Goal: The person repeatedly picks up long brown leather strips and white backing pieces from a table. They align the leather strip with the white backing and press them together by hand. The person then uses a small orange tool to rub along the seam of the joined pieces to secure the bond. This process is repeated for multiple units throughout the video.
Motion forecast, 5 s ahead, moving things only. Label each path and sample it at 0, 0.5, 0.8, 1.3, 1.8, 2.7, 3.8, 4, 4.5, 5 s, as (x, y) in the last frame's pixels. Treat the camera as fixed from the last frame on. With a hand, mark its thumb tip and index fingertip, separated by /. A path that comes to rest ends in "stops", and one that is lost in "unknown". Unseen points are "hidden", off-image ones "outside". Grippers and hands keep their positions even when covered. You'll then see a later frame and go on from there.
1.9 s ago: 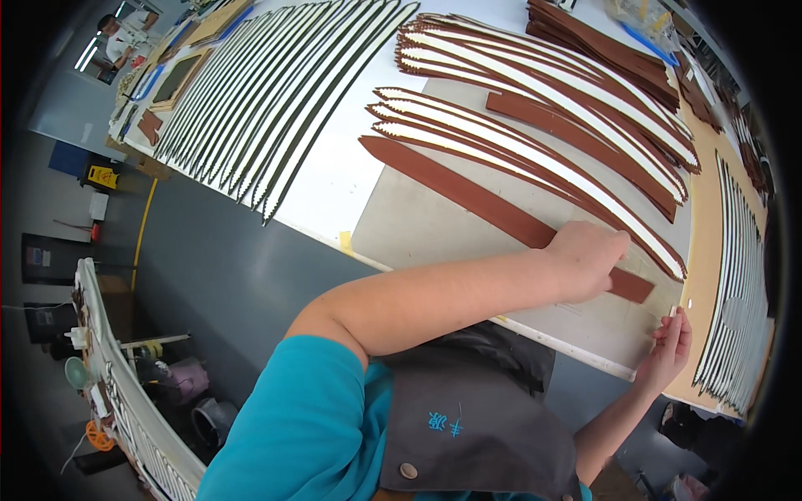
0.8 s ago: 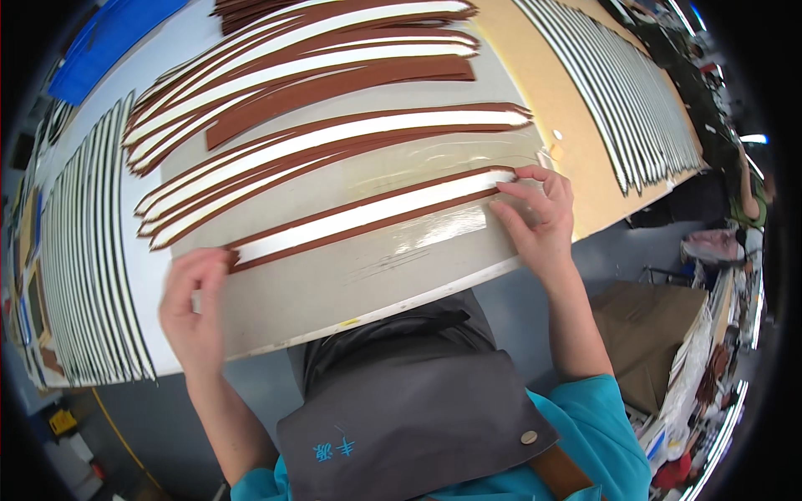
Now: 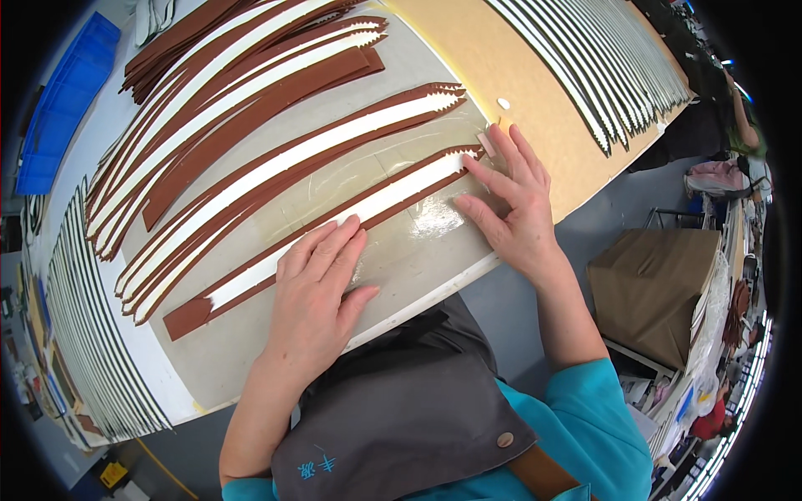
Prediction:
brown leather strip with white backing: (328, 228) (324, 232) (322, 235) (318, 239) (316, 236) (291, 244) (296, 250) (289, 254) (279, 265) (279, 260)
left hand: (366, 291)/(360, 233) (359, 250)/(369, 218) (364, 234)/(387, 202) (369, 232)/(391, 200) (380, 223)/(395, 203) (330, 205)/(340, 186) (331, 248)/(346, 220) (327, 257)/(339, 223) (313, 271)/(318, 243) (316, 245)/(307, 225)
right hand: (460, 201)/(466, 160) (465, 195)/(467, 160) (467, 196)/(468, 161) (470, 167)/(474, 133) (418, 181)/(420, 169) (414, 192)/(395, 181) (391, 248)/(370, 209) (377, 265)/(350, 207) (407, 243)/(381, 195) (390, 200)/(382, 176)

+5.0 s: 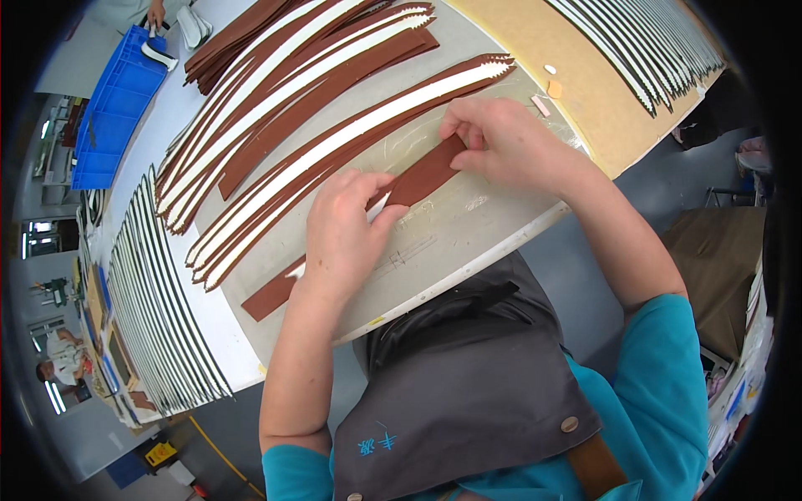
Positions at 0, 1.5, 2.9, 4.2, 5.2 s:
brown leather strip with white backing: (357, 219) (365, 211) (357, 224) (354, 221) (340, 239)
small orange tool: (554, 89) (554, 89) (554, 89) (554, 89) (388, 174)
left hand: (392, 205)/(384, 186) (384, 214)/(387, 182) (373, 237)/(390, 202) (387, 240)/(388, 209) (399, 236)/(392, 203)
right hand: (460, 162)/(451, 139) (470, 180)/(457, 152) (475, 177)/(463, 153) (589, 87)/(590, 77) (399, 162)/(400, 153)

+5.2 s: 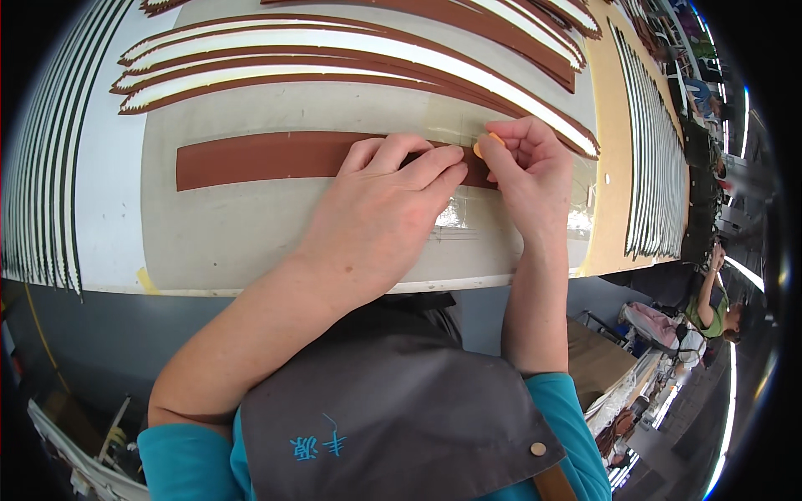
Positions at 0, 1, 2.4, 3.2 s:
brown leather strip with white backing: (357, 155) (358, 152) (376, 149) (423, 99)
small orange tool: (486, 145) (491, 181) hidden hidden
left hand: (432, 202)/(456, 169) (430, 201)/(456, 167) (428, 195)/(451, 166) (329, 122)/(361, 57)
right hand: (482, 138)/(485, 132) (485, 174)/(493, 168) (603, 191)/(607, 185) (586, 135)/(601, 131)

